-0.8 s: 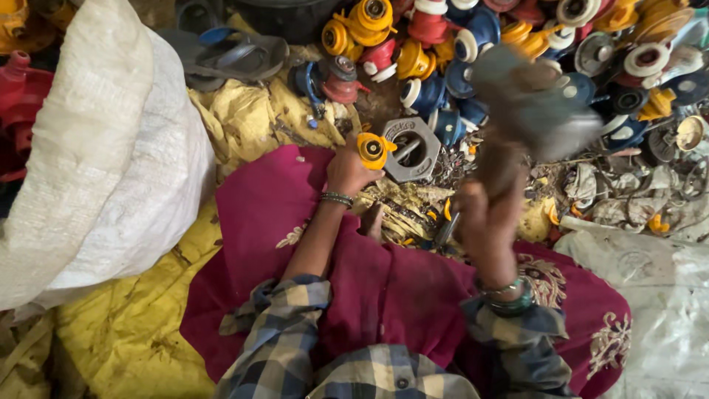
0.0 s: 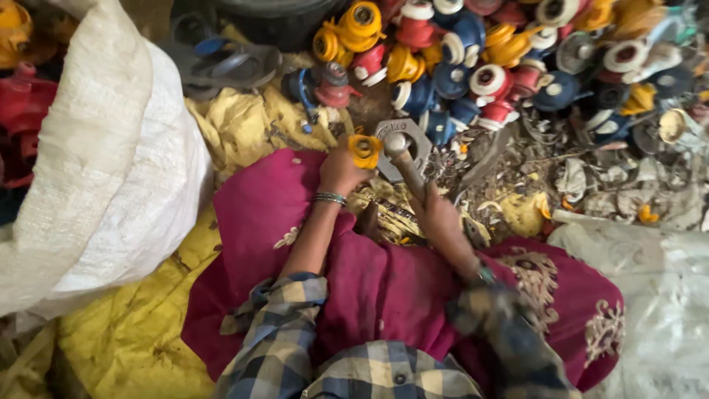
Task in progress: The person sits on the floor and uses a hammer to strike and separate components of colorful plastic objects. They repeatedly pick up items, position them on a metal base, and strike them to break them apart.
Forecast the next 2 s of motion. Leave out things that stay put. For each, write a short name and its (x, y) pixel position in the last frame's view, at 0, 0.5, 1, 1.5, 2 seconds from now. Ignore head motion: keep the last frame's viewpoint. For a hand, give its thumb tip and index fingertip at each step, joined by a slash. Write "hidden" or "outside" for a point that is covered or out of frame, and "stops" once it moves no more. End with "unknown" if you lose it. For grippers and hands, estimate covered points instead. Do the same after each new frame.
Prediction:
hammer with wooden handle: (407, 166) (568, 119) (498, 117) (456, 145) (422, 166)
right hand: (420, 195)/(434, 184) (494, 177)/(508, 158) (477, 169)/(485, 159) (441, 179)/(455, 173) (429, 196)/(444, 186)

